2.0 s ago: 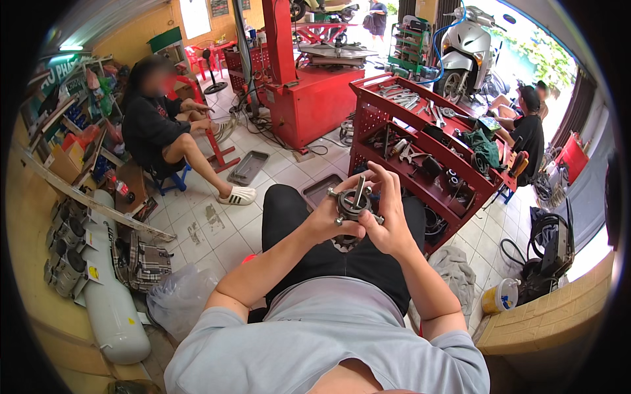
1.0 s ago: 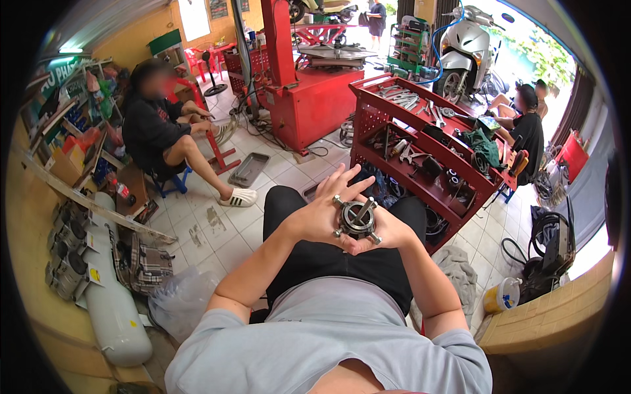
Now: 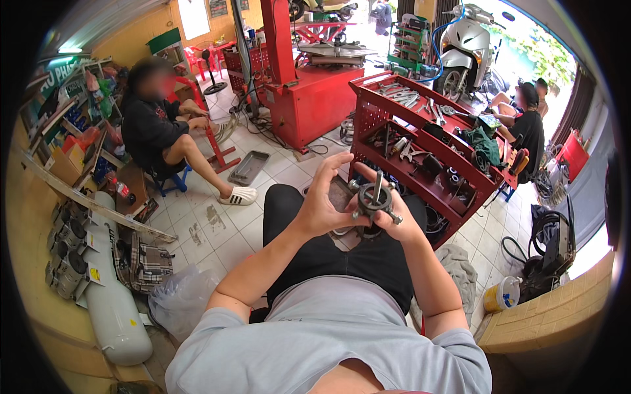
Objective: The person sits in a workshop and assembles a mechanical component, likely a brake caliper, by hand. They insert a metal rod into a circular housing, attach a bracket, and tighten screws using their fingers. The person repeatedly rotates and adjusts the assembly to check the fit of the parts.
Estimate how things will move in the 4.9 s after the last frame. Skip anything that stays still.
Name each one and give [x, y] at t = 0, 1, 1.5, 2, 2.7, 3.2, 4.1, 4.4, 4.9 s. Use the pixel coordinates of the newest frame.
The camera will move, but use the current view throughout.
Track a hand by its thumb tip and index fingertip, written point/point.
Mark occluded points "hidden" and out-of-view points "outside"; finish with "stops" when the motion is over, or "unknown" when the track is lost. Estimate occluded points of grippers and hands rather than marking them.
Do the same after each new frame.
metal ring housing assembly with rod and bolts: [374, 202] [383, 193] stops
left hand: [368, 221]/[353, 161] [360, 205]/[357, 195] [360, 204]/[356, 195] [359, 202]/[355, 192] [357, 200]/[355, 192] [356, 200]/[357, 192] [360, 202]/[356, 191] [358, 202]/[355, 191] [361, 198]/[356, 188]
right hand: [378, 220]/[357, 168] [364, 218]/[381, 155] [362, 214]/[382, 156] [361, 213]/[383, 156] [356, 215]/[384, 156] [354, 217]/[386, 157] [357, 214]/[388, 156] stops

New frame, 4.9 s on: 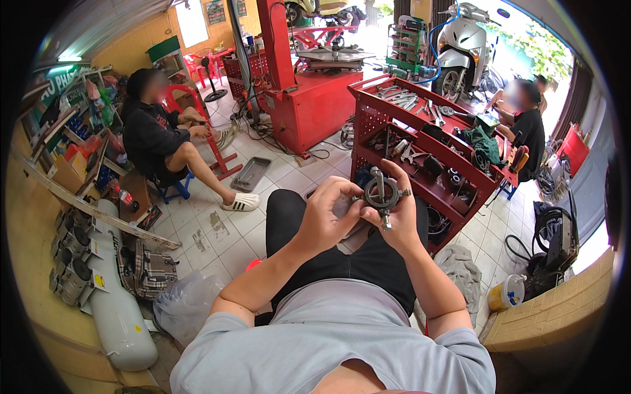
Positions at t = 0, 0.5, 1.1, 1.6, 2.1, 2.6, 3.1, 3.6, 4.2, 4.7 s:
metal ring housing assembly with rod and bolts: [381, 195] [380, 195] [379, 194] [376, 197] [377, 195] [379, 198] [382, 205] [358, 200] [355, 194] [366, 206]
left hand: [360, 202]/[356, 193] [358, 203]/[358, 193] [357, 204]/[358, 191] [355, 205]/[358, 197] [355, 205]/[356, 195] [377, 246]/[384, 198] [360, 231]/[386, 215] [338, 205]/[369, 203] [331, 200]/[358, 196] [323, 198]/[353, 196]
right hand: [359, 214]/[384, 161] [359, 215]/[384, 162] [360, 212]/[383, 161] [354, 218]/[380, 162] [359, 212]/[376, 165] [366, 215]/[377, 165] [382, 229]/[375, 166] [336, 221]/[366, 173] [346, 226]/[383, 158] [349, 224]/[371, 174]

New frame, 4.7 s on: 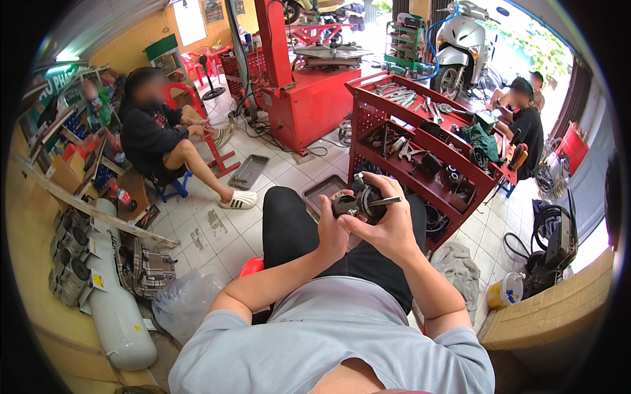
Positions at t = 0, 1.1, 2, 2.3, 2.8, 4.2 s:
metal ring housing assembly with rod and bolts: [363, 203] [369, 202] [397, 182] [385, 178] [345, 170] [351, 181]
left hand: [320, 196]/[350, 194] [332, 189]/[355, 186] [348, 186]/[361, 180] [367, 201]/[356, 168] [356, 177]/[354, 176] [356, 173]/[355, 181]
right hand: [345, 221]/[368, 171] [358, 217]/[373, 170] [381, 195]/[409, 154] [374, 187]/[390, 150] [338, 167]/[339, 139] [336, 233]/[337, 233]

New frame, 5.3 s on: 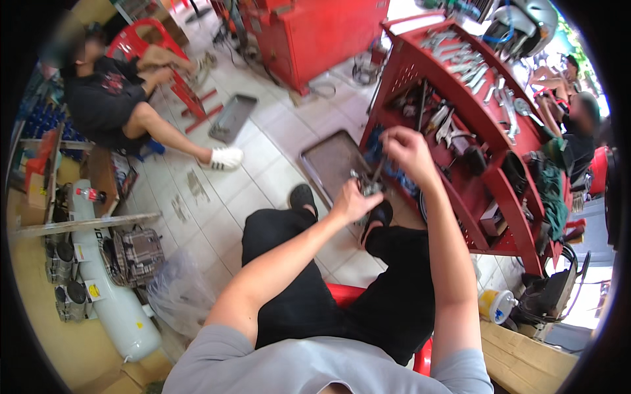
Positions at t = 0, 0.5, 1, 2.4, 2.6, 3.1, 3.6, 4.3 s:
metal ring housing assembly with rod and bolts: [369, 186] [380, 268] [388, 338] [383, 361] [359, 374] [353, 370] [354, 371] [359, 370]
small metal nut: hidden [414, 277] [417, 391] hidden outside [373, 371] [375, 373] outside
left hand: [383, 195]/[377, 190] [390, 293]/[386, 280] [392, 356]/[398, 340] [387, 370]/[393, 361] [369, 379]/[374, 374] [367, 375]/[372, 370] stops
right hand: [388, 143]/[384, 139] [421, 287]/[418, 272] [419, 389]/[419, 393] outside outside outside outside outside

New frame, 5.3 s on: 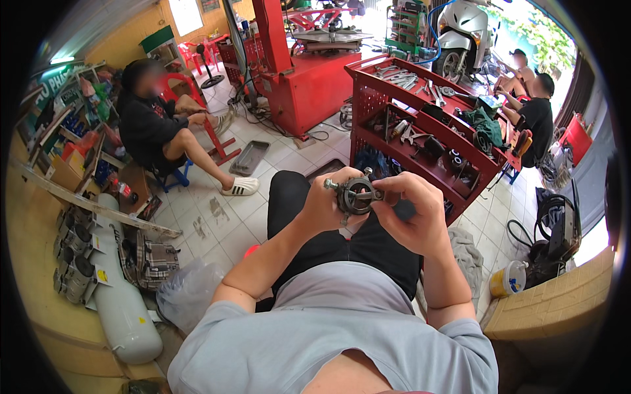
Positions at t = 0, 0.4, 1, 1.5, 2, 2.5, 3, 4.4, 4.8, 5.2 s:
right hand: [379, 205]/[376, 183] [379, 204]/[380, 186] [380, 207]/[381, 192] [378, 207]/[381, 190] [381, 209]/[386, 192] [374, 213]/[389, 200] [375, 212]/[387, 198] [380, 213]/[382, 196] [391, 211]/[388, 190] [382, 212]/[389, 195]

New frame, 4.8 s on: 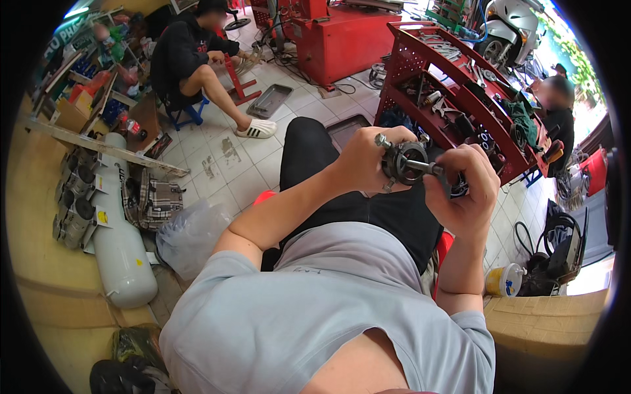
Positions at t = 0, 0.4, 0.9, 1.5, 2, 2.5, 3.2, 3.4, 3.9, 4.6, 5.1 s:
right hand: [434, 179]/[439, 156] [426, 178]/[439, 161] [423, 177]/[439, 164] [427, 177]/[434, 157] [425, 176]/[436, 157] [422, 176]/[435, 156] [422, 177]/[434, 159] [422, 177]/[431, 157] [424, 177]/[434, 158] [410, 176]/[429, 164] [422, 174]/[426, 159]

